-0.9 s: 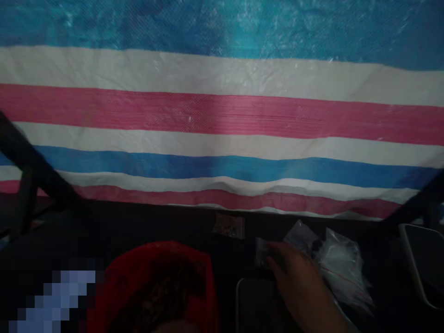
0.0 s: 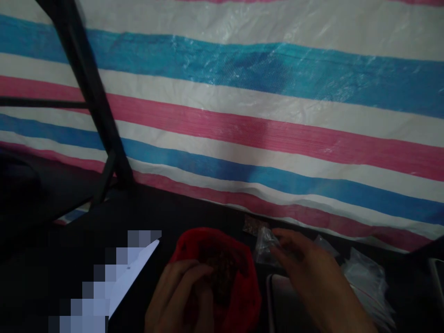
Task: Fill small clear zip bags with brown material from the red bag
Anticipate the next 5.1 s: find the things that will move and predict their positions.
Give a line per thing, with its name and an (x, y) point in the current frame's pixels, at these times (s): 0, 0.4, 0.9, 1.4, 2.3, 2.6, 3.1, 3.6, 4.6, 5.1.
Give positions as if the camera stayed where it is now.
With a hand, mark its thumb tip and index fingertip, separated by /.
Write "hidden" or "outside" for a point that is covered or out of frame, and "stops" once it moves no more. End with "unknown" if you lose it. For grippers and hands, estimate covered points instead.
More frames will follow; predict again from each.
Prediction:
red plastic bag of brown material: (216, 279) (214, 280) (217, 280) (214, 288) (210, 293) stops
small clear zip bag: (266, 246) (235, 248) (299, 268) stops
small clear zip bag: (255, 226) (255, 226) (255, 226) (255, 230) (215, 279) (215, 288) (219, 264) (228, 245) (220, 253) (218, 248)
left hand: (195, 275)/(208, 271) (181, 268)/(190, 254) (179, 264)/(185, 251) (176, 274)/(185, 265) (216, 287)/(221, 286) (217, 284)/(222, 293) (205, 266)/(214, 280) (195, 260)/(203, 249) (200, 263)/(208, 247) (206, 262)/(211, 248)
right hand: (271, 245)/(264, 232) (245, 240)/(240, 240) (276, 233)/(272, 218) (272, 244)/(257, 236) (191, 313)/(217, 268) (203, 302)/(225, 270) (242, 262)/(244, 243) (235, 249)/(241, 228) (223, 266)/(226, 227) (227, 258)/(223, 241)

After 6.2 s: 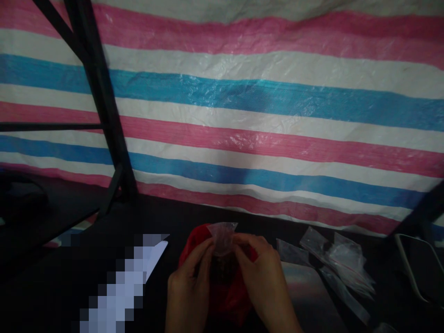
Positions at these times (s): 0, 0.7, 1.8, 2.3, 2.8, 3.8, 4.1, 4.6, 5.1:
red plastic bag of brown material: (222, 279) (222, 279) (219, 272) (220, 272) (222, 275) (223, 274) (220, 270) (224, 278) (226, 284)
small clear zip bag: (223, 238) (228, 245) (317, 238) (320, 237) hidden hidden hidden hidden hidden
left hand: (211, 249)/(215, 241) (212, 252)/(216, 246) (190, 255)/(189, 245) (194, 256)/(194, 246) (195, 265)/(203, 254) (175, 255)/(180, 239) (197, 241)/(202, 232) (178, 270)/(208, 252) (193, 253)/(195, 254)
right hand: (233, 245)/(224, 238) (234, 239)/(235, 222) (322, 247)/(319, 245) (326, 239)/(322, 243) unknown

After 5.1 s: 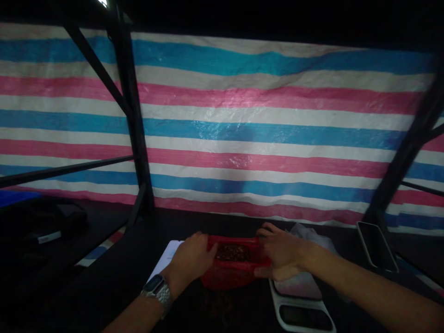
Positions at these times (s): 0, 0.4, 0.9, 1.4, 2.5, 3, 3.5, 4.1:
red plastic bag of brown material: (234, 261) (232, 247) (234, 262) (238, 260) stops
small clear zip bag: hidden hidden hidden hidden (215, 245) (225, 256) (224, 260) (216, 253)
left hand: (210, 242)/(211, 245) (207, 257)/(219, 227) (217, 265)/(226, 244) (240, 229)/(240, 218) (232, 238)/(228, 230) (225, 258)/(228, 257) (221, 266)/(226, 258) (221, 249)/(220, 238)
right hand: (255, 262)/(257, 259) (256, 266)/(244, 235) (258, 277)/(247, 248) (317, 245)/(308, 240) (346, 279)/(346, 268) (284, 251)/(280, 235) (247, 260)/(230, 250) (237, 255)/(236, 239)

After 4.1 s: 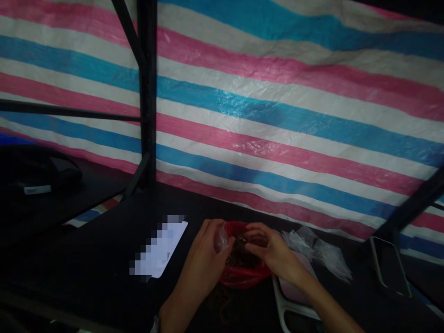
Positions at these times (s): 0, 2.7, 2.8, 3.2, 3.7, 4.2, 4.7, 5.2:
small clear zip bag: (222, 240) hidden hidden (208, 238) (216, 232) (230, 233) (242, 239) (239, 242)
small clear plastic cup: hidden hidden hidden hidden hidden hidden (330, 262) (250, 238)
right hand: (244, 247)/(244, 229) (252, 262)/(234, 247) (254, 257)/(238, 256) (236, 266)/(221, 260) (249, 253)/(246, 241) (342, 292)/(338, 286) (330, 268)/(328, 259) (257, 247)/(238, 237)

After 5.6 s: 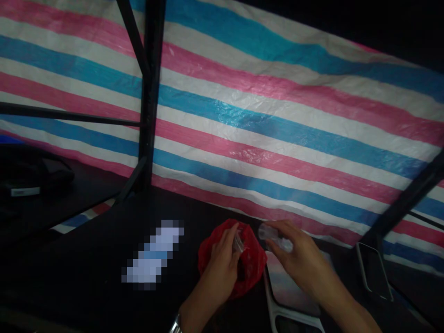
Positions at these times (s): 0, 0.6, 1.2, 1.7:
small clear zip bag: (238, 242) (238, 240) (245, 238) (241, 251)
small clear plastic cup: (269, 234) (336, 301) (333, 299) hidden
left hand: (236, 250)/(238, 225) (239, 239)/(240, 220) (251, 237)/(248, 220) (256, 248)/(253, 236)
right hand: (272, 240)/(264, 228) (322, 291)/(323, 276) (274, 252)/(267, 240) (177, 254)/(160, 257)

